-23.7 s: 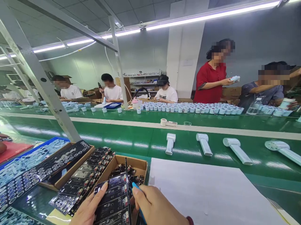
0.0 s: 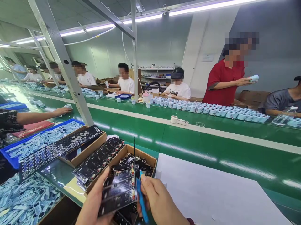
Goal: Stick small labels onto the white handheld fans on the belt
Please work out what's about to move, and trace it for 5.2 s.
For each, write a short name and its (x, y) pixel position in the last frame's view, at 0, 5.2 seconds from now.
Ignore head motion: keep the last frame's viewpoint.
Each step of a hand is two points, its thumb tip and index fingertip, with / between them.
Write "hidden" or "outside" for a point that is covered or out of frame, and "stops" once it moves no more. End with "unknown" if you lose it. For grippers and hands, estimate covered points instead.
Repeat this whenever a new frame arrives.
blue-handled cutters: (141, 194) (148, 182)
left hand: (117, 182)/(114, 173) (112, 167)/(113, 165)
right hand: (142, 172)/(137, 193) (147, 161)/(146, 182)

